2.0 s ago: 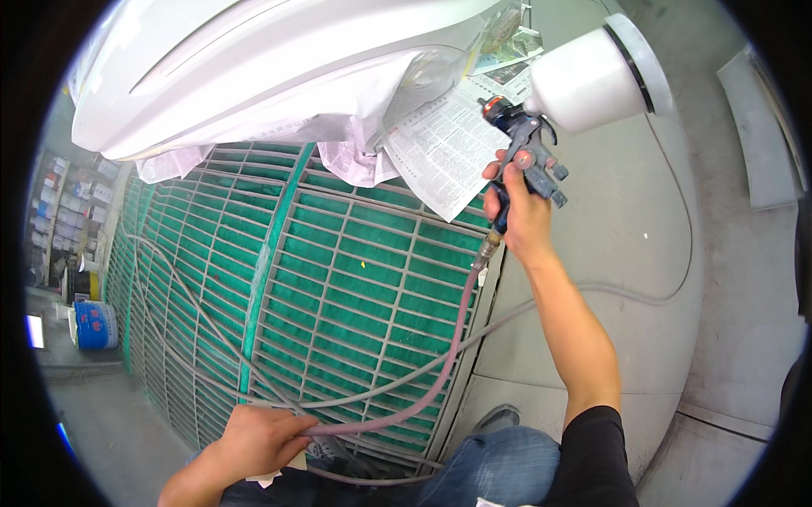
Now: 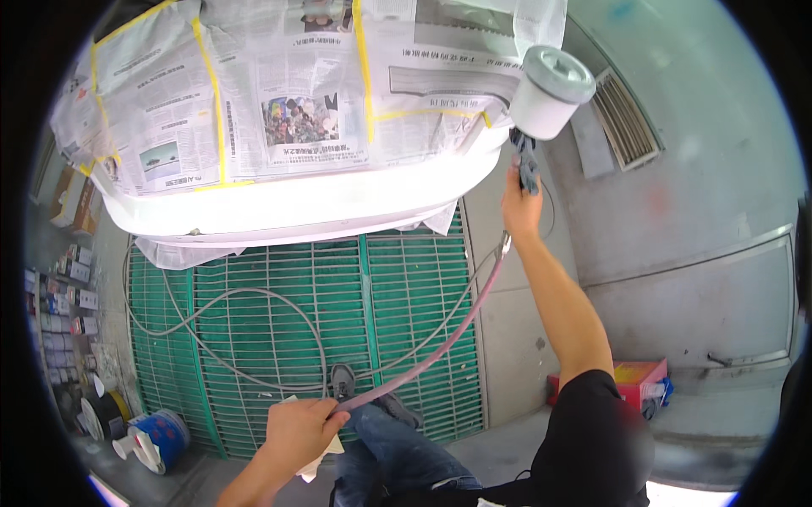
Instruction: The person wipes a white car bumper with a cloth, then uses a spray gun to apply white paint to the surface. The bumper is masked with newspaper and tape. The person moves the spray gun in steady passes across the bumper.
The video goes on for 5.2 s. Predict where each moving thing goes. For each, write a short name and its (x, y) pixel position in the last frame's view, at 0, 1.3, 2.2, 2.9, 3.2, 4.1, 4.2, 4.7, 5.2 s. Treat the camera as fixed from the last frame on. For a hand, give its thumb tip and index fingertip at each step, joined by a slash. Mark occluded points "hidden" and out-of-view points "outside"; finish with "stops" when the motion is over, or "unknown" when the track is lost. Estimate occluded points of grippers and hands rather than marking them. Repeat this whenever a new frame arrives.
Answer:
spray gun with white paint cup: (530, 134) (481, 178) (391, 203) (244, 215) (190, 218) (160, 217) (151, 217) (97, 196) (82, 180)
pink and grey air hose: (431, 360) (421, 383) (359, 393) (232, 407) (195, 400) (173, 401) (171, 401) (156, 381) (149, 368)
pale yellow wiping cloth: (317, 456) (296, 420) (228, 438) (157, 449) (131, 445) (126, 449) (126, 451) (122, 445) (117, 437)
left hand: (348, 419)/(332, 415) (324, 404)/(316, 398) (259, 415)/(250, 413) (173, 426)/(170, 427) (147, 424)/(144, 423) (135, 432)/(135, 433) (135, 434)/(134, 435) (128, 429)/(128, 428) (123, 423)/(122, 421)
right hand: (512, 172)/(512, 165) (468, 202)/(467, 201) (374, 232)/(380, 231) (231, 246)/(242, 248) (179, 250)/(194, 248) (152, 249)/(167, 243) (144, 246)/(157, 237) (92, 222)/(101, 219) (79, 204)/(86, 203)

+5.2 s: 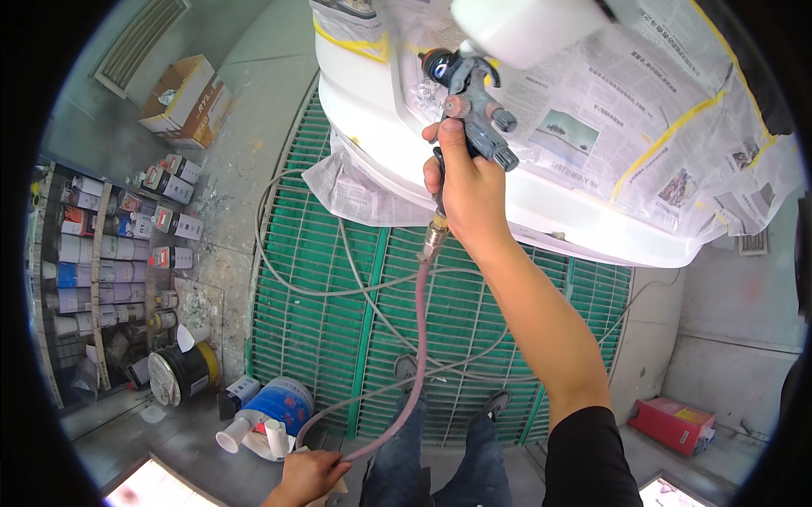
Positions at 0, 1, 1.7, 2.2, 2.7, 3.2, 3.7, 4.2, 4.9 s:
spray gun with white paint cup: (472, 76) (604, 242) (692, 279) (727, 282) (682, 287) (557, 246) (352, 166) (531, 240) (660, 306)
pink and grey air hose: (417, 387) (514, 445) (622, 418) (663, 388) (612, 418) (462, 426) (362, 376) (480, 400) (552, 383)
pale yellow wiping cloth: (332, 489) outside (537, 474) (590, 444) (512, 473) (338, 484) (274, 444) (348, 422) (469, 363)
left hand: (351, 468)/(340, 463) (424, 483)/(408, 479) (562, 449)/(547, 448) (615, 420)/(602, 420) (538, 445)/(523, 444) (360, 457)/(348, 455) (277, 424)/(269, 420) (379, 397)/(370, 392) (494, 353)/(490, 345)
right hand: (446, 117)/(436, 120) (593, 272)/(576, 285) (682, 298)/(679, 292) (716, 298)/(715, 294) (671, 311)/(666, 309) (539, 280)/(535, 276) (349, 209)/(357, 199) (522, 279)/(518, 266) (646, 324)/(642, 312)

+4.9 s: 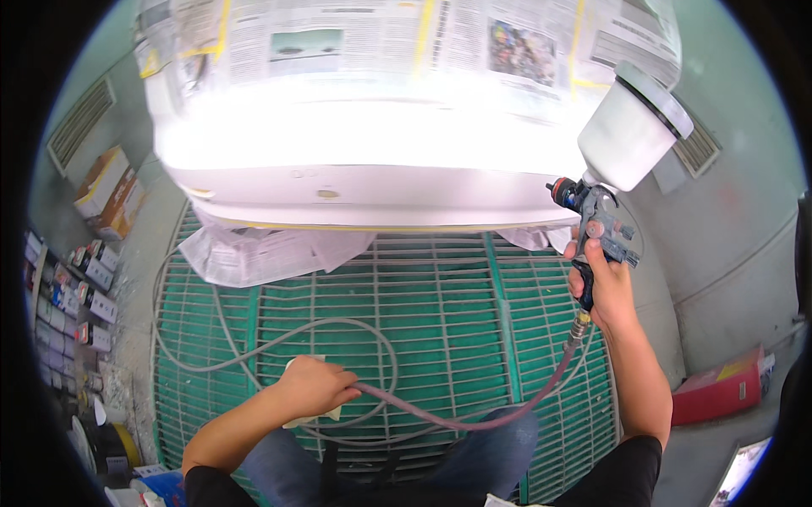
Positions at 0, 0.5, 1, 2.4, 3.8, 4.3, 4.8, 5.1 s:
spray gun with white paint cup: (599, 194) (672, 204) (673, 210) (156, 201) (626, 233) (671, 226) (622, 248) (504, 248)
pink and grey air hose: (488, 425) (562, 376) (563, 356) (339, 361) (509, 392) (561, 357) (503, 392) (433, 415)
pale yellow wiping cloth: (317, 413) (413, 381) (416, 383) (274, 429) (359, 434) (432, 421) (348, 393) (296, 413)
left hand: (356, 395)/(350, 385) (455, 377)/(444, 369) (453, 377)/(439, 371) (293, 421)/(290, 414) (396, 421)/(386, 415) (469, 400)/(459, 395) (387, 412)/(379, 407) (325, 436)/(325, 435)
right hand: (592, 235)/(579, 231) (664, 228)/(656, 226) (656, 230)/(650, 236) (164, 241)/(171, 236) (610, 256)/(605, 249) (655, 239)/(652, 237) (605, 272)/(595, 271) (480, 286)/(476, 278)

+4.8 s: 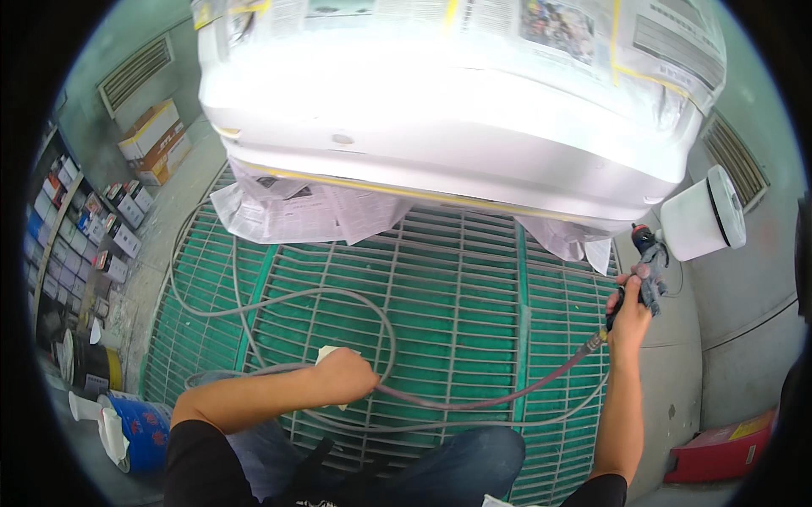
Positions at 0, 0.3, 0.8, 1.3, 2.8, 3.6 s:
spray gun with white paint cup: (660, 247) (516, 205) (229, 156) (201, 158) (670, 257) (623, 257)
pink and grey air hose: (501, 399) (415, 407) (312, 367) (287, 342) (531, 395) (489, 399)
pale yellow wiping cloth: (330, 360) (273, 370) (223, 399) (207, 399) (379, 413) (335, 372)
left hand: (366, 391)/(360, 384) (295, 401)/(296, 400) (249, 400)/(246, 393) (236, 400)/(236, 392) (425, 409)/(417, 400) (363, 400)/(362, 396)
right hand: (639, 274)/(627, 273) (482, 245)/(483, 243) (219, 194)/(233, 191) (200, 188)/(208, 184) (650, 275)/(646, 270) (605, 278)/(598, 279)

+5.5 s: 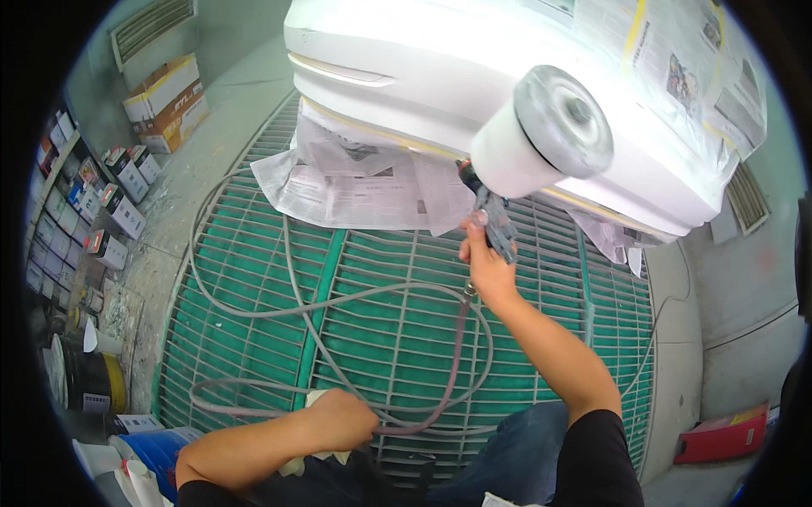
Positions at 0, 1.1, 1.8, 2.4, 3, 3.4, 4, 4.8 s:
spray gun with white paint cup: (495, 193) (697, 281) (665, 265) (451, 176) (284, 118) (452, 185) (614, 254) (697, 279)
pink and grey air hose: (448, 393) (612, 377) (583, 393) (442, 379) (374, 332) (435, 392) (527, 411) (620, 364)
pale yellow wiping cloth: (320, 454) (516, 374) (444, 387) (318, 404) (278, 448) (295, 460) (380, 453) (538, 374)
left hand: (368, 442)/(354, 431) (543, 401)/(536, 395) (476, 417)/(477, 409) (358, 435)/(352, 432) (333, 426)/(326, 418) (341, 439)/(334, 435) (430, 436)/(418, 426) (566, 393)/(559, 386)
right hand: (471, 221)/(463, 226) (683, 291)/(680, 287) (652, 284)/(641, 289) (435, 208)/(436, 205) (281, 148)/(292, 148) (429, 219)/(432, 214) (599, 276)/(591, 268) (683, 286)/(677, 288)

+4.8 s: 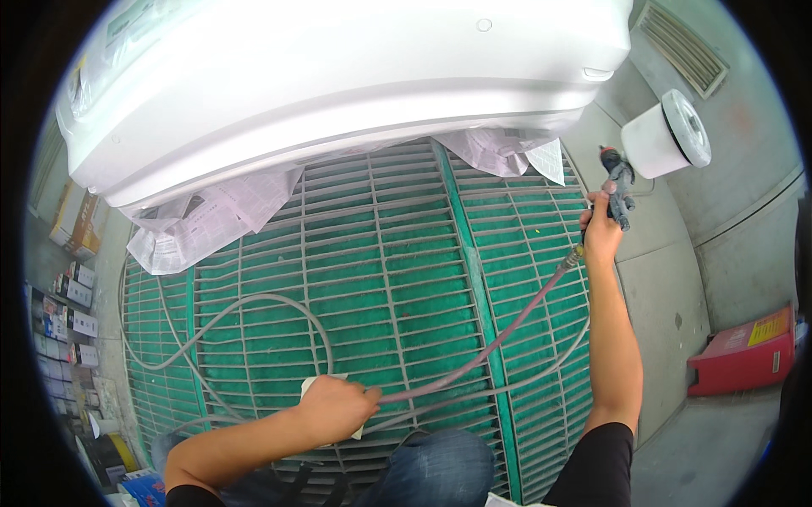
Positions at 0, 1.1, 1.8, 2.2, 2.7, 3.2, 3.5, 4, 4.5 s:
spray gun with white paint cup: (627, 172) (170, 236) (105, 246) (199, 241) (348, 230) (500, 201) (577, 179) (638, 168) (654, 135)
pink and grey air hose: (488, 351) (236, 415) (193, 379) (240, 411) (313, 411) (405, 389) (457, 364) (496, 311) (248, 488)
pale yellow wiping cloth: (317, 393) (152, 442) (146, 439) (154, 437) (188, 431) (241, 420) (282, 402) (327, 371) (131, 434)
left hand: (376, 412)/(368, 401) (187, 464)/(183, 451) (170, 450)/(168, 447) (187, 456)/(184, 446) (225, 453)/(224, 444) (289, 443)/(288, 435) (337, 425)/(332, 416) (376, 389)/(381, 373) (144, 399)/(146, 387)
right hand: (601, 191)/(594, 197) (170, 270)/(183, 264) (114, 266)/(117, 261) (195, 273)/(204, 263) (326, 269)/(334, 249) (477, 234)/(476, 220) (553, 204)/(549, 199) (616, 184)/(610, 190) (624, 193)/(619, 180)

